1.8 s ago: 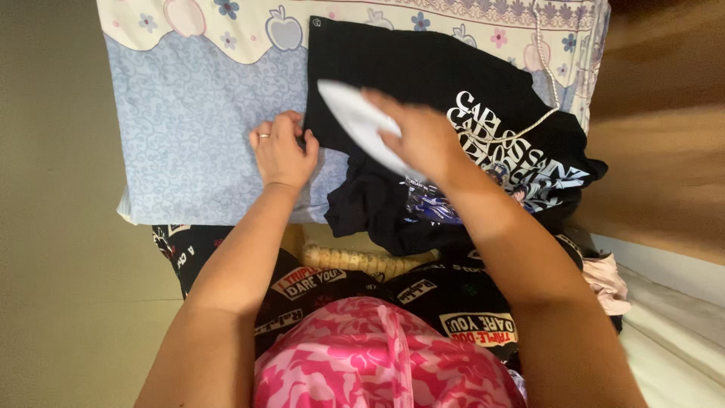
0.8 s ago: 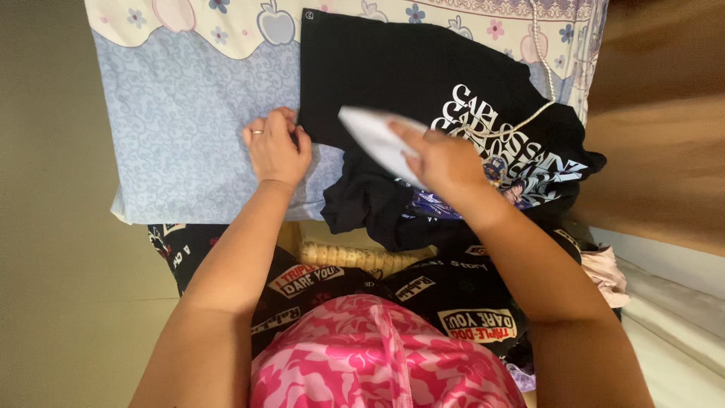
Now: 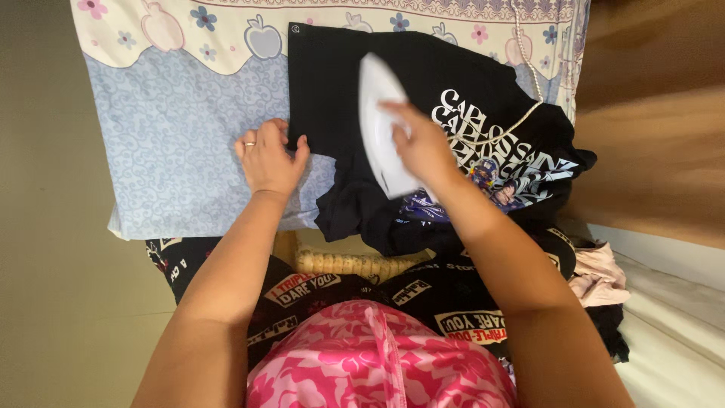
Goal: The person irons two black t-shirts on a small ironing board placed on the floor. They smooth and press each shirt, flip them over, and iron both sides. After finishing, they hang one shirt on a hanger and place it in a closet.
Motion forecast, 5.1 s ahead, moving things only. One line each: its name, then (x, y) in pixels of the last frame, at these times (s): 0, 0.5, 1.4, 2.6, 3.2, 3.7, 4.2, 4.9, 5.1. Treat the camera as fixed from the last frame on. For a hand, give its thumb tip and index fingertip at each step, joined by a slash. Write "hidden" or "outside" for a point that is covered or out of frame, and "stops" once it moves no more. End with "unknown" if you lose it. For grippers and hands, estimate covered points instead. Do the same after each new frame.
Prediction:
white clothes iron: (386, 129) (374, 136) (370, 89) (372, 155) (362, 146) (397, 131) (392, 116) (376, 79) (368, 97)
left hand: (302, 139)/(285, 129) (301, 140)/(284, 128) (292, 139)/(284, 132) (281, 137)/(280, 121) (281, 138)/(280, 121) (293, 140)/(286, 127) stops
right hand: (393, 128)/(382, 99) (378, 129)/(377, 91) (377, 76)/(372, 40) (388, 169)/(347, 157) (378, 157)/(335, 147) (411, 142)/(376, 124) (407, 126)/(371, 99) (381, 75)/(358, 39) (369, 96)/(343, 63)

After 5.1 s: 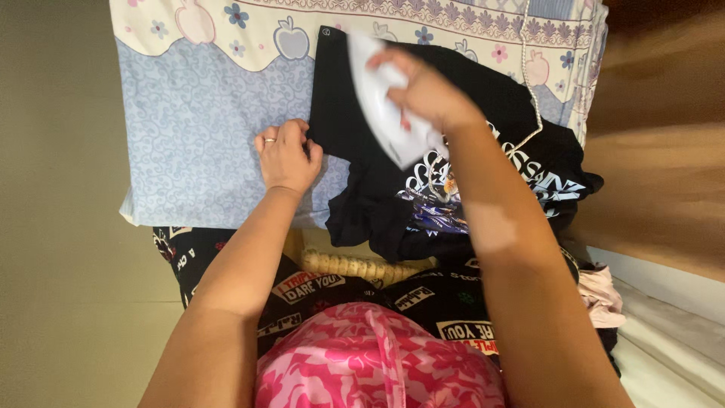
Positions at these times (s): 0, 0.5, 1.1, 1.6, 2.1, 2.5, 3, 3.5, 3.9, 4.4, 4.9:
white clothes iron: (391, 100) (372, 79) (399, 144) (388, 153) (435, 104) (399, 170) (453, 28) (552, 40) (560, 55) stops
black printed t-shirt: (447, 152) (447, 152) (447, 152) (447, 152) (447, 152) (447, 152) (447, 152) (447, 152) (447, 152) (461, 167) (470, 156)
left hand: (310, 144)/(305, 130) (310, 144)/(305, 131) (309, 145)/(303, 133) (308, 148)/(303, 134) (310, 147)/(304, 136) (322, 142)/(306, 123) (320, 140)/(307, 132) (319, 139)/(305, 131) (321, 143)/(305, 133) (372, 130)/(337, 110) (395, 173)/(382, 145)
right hand: (390, 100)/(367, 67) (371, 64)/(356, 32) (403, 148)/(385, 121) (391, 161)/(370, 130) (442, 96)/(433, 63) (405, 181)/(384, 150) (462, 32)/outside (569, 33)/(572, 11) (546, 138)/(555, 119) (551, 185)/(589, 168) (537, 184)/(547, 174)

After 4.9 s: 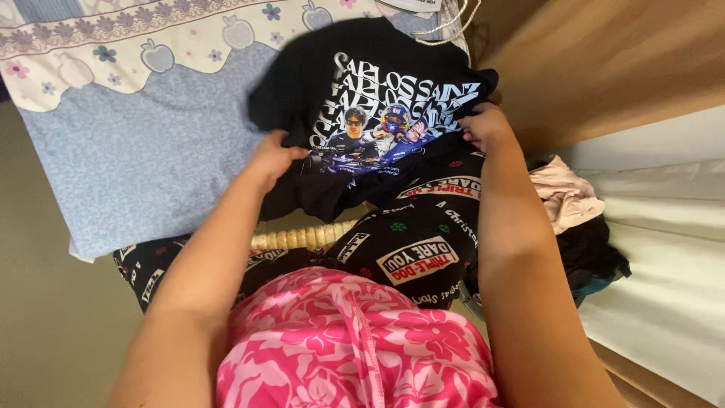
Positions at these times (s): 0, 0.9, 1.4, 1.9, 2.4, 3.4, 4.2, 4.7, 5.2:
white clothes iron: (412, 3) (412, 3) (412, 3) (412, 3) (412, 3) (412, 3) (412, 3) (412, 3) (405, 23)
black printed t-shirt: (372, 117) (302, 200) (257, 63) (277, 87) (271, 85) (276, 82) (296, 78) (301, 76) (281, 86)
left hand: (304, 154)/(290, 135) (88, 203)/(99, 192) outside (195, 187)/(162, 180) (178, 191)/(176, 191) (162, 164)/(153, 159) (161, 25)/(144, 29) (144, 21)/(134, 21) (291, 127)/(279, 91)
right hand: (460, 121)/(468, 110) (587, 137)/(600, 136) outside (428, 107)/(427, 97) (405, 137)/(407, 107) (414, 112)/(413, 103) outside outside unknown

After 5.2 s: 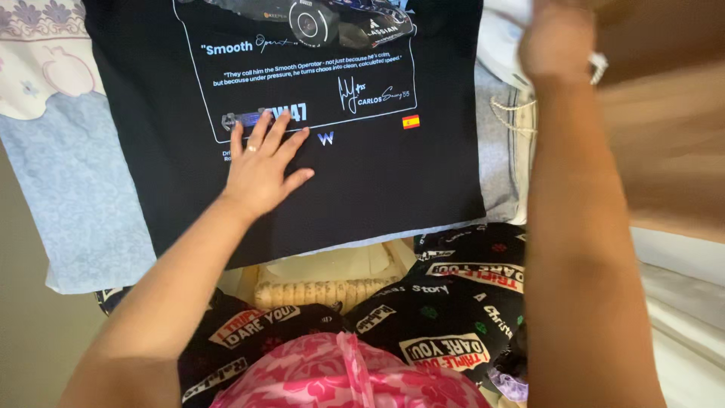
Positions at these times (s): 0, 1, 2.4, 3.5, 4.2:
white clothes iron: (489, 71) (451, 152) (348, 172) (421, 206) (460, 114)
left hand: (307, 172)/(300, 125) (277, 175)/(253, 139) stops

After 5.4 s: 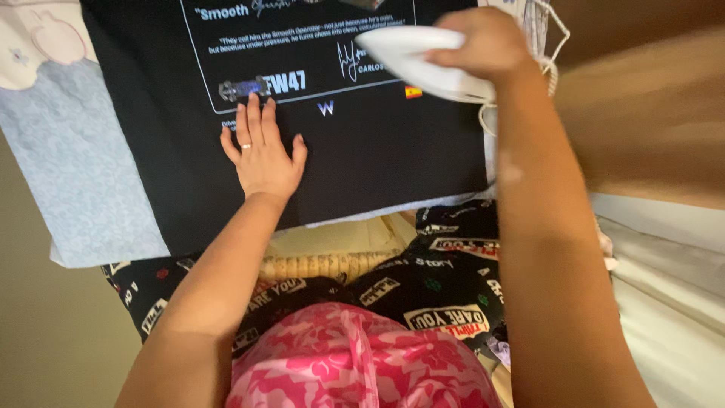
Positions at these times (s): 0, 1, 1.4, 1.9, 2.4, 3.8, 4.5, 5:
white clothes iron: (428, 62) (372, 140) (335, 76) (310, 178) (382, 166) (190, 78) (185, 99) (233, 166)
left hand: (297, 139)/(268, 102) (168, 191)/(131, 179) (164, 183)/(141, 176) (158, 185)/(135, 177) (174, 185)/(149, 178) (164, 192)/(155, 191) stops
right hand: (433, 63)/(439, 41) (372, 146)/(379, 120) (324, 65)/(339, 51) (319, 195)/(320, 173) (381, 171)/(389, 147) (193, 79)/(197, 49) (183, 103)/(184, 66) (237, 183)/(232, 151)

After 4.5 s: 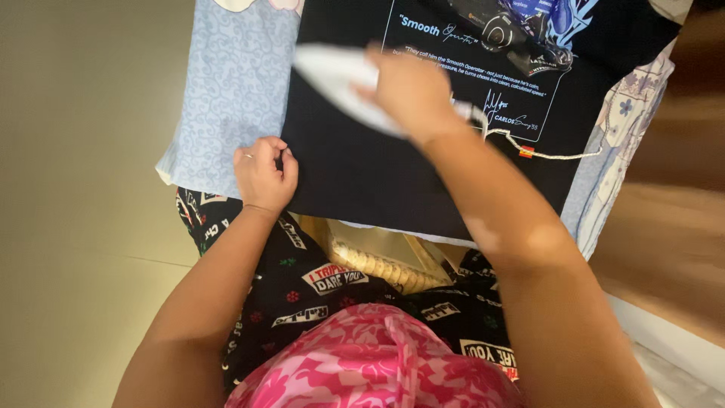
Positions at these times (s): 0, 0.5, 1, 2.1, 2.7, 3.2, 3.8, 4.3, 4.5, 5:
white clothes iron: (357, 87) (366, 160) (526, 129) (574, 203) (420, 169) (373, 197) (431, 212) (330, 204) (424, 214) (375, 205)
left hand: (286, 151)/(282, 147) (283, 153)/(278, 149) (283, 155)/(278, 150) (279, 159)/(275, 153) (273, 170)/(253, 144) (263, 177)/(247, 152) (255, 177)/(244, 158) (232, 170)/(232, 160) (221, 164)/(219, 157) (215, 164)/(213, 156)
right hand: (356, 91)/(372, 60) (365, 177)/(369, 147) (524, 113)/(538, 118) (578, 191)/(586, 193) (413, 165)/(431, 151) (377, 210)/(381, 187) (433, 224)/(444, 204) (332, 219)/(337, 189) (427, 226)/(438, 204) (380, 220)/(387, 194)

